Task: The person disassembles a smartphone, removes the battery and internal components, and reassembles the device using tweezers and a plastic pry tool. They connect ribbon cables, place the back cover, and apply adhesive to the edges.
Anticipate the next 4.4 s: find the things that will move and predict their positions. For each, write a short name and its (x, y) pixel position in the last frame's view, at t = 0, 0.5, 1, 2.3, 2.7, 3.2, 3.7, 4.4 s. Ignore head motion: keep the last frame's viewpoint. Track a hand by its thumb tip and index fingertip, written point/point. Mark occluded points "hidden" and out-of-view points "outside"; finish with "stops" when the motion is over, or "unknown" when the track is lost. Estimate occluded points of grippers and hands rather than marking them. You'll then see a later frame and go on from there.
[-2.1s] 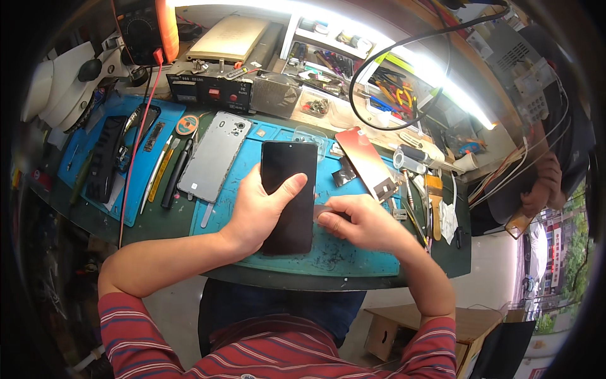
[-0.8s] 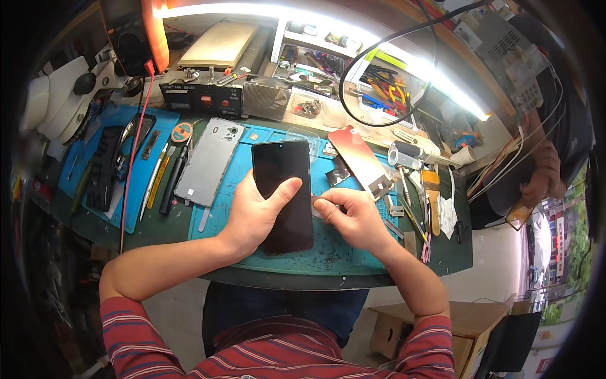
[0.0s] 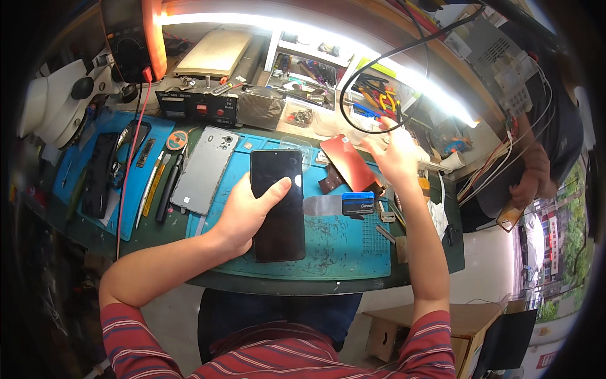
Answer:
black smartphone without back cover: (277, 205) (269, 211) (225, 201) (226, 202) (230, 202) (277, 213) (280, 217) (282, 218)
metal pry tool with blue-black handle: (341, 204) (333, 224) (153, 199) (165, 192) (163, 194) (342, 210) (331, 218) (329, 219)
small translucent squeeze bottle: hidden (397, 143) (389, 152) (400, 159) (386, 184) (393, 195) (354, 215) (351, 215)
left hand: (287, 178)/(284, 175) (249, 149)/(281, 171) (242, 163)/(285, 175) (258, 169)/(297, 176) (246, 169)/(280, 177) (271, 170)/(285, 176) (283, 190)/(286, 182) (284, 191)/(290, 185)
right hand: (364, 140)/(382, 121) (385, 137)/(396, 130) (380, 150)/(395, 141) (391, 158)/(406, 146) (374, 191)/(389, 169) (380, 204)/(399, 179) (356, 225)/(347, 204) (356, 224)/(341, 202)

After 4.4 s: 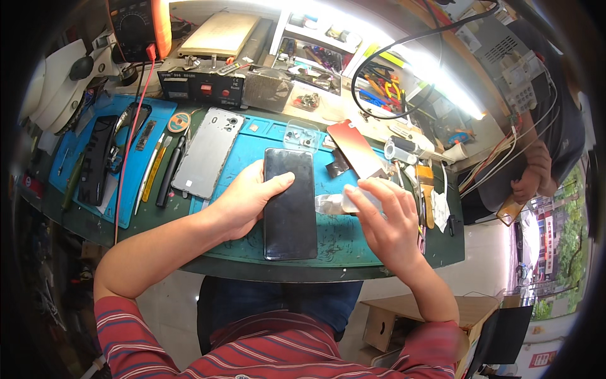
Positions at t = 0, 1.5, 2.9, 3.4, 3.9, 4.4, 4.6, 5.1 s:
black smartphone without back cover: (290, 203) (270, 191) (271, 189) (271, 195) (254, 189) (237, 186) (239, 186) (263, 189)
metal pry tool with blue-black handle: (337, 205) (318, 226) (306, 209) (306, 211) (300, 214) (169, 181) (179, 216) (300, 196)
small translucent squeeze bottle: (360, 201) (360, 119) stops
left hand: (293, 175)/(298, 170) (278, 171)/(260, 126) (279, 171)/(258, 125) (282, 180)/(268, 133) (254, 142)/(261, 125) (252, 146)/(287, 140) (255, 149)/(279, 137) (261, 151)/(252, 124)
right hand: (365, 211)/(351, 187) (294, 203)/(299, 221) (298, 187)/(303, 208) (296, 190)/(305, 210) (287, 214)/(290, 223) (323, 177)/(290, 224) (321, 176)/(288, 220) (293, 195)/(290, 207)

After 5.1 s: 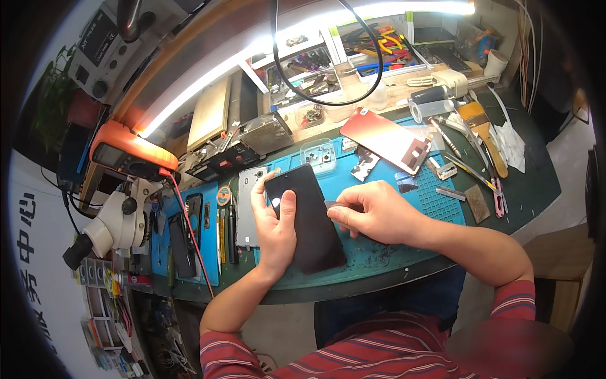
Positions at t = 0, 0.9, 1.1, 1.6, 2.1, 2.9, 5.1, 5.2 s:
black smartphone without back cover: (306, 219) (309, 220) (310, 221) (314, 225) (314, 224) (316, 229) (344, 222) (344, 223)
metal pry tool with blue-black handle: (341, 210) (343, 211) (345, 214) (354, 219) (355, 216) (359, 214) (384, 184) (391, 182)
small translucent squeeze bottle: (377, 96) (377, 96) (377, 96) (377, 96) (377, 96) (377, 96) (367, 173) (380, 156)
left hand: (285, 191)/(271, 170) (293, 194)/(276, 171) (296, 194)/(281, 170) (306, 198)/(294, 173) (305, 197)/(291, 173) (313, 201)/(304, 177) (319, 201)/(326, 177) (318, 202)/(325, 178)
right hand: (331, 214)/(338, 224) (332, 210)/(336, 219) (333, 210)/(337, 217) (338, 211)/(341, 216) (336, 205)/(343, 212) (340, 204)/(347, 213) (394, 169)/(366, 156) (397, 159)/(380, 136)

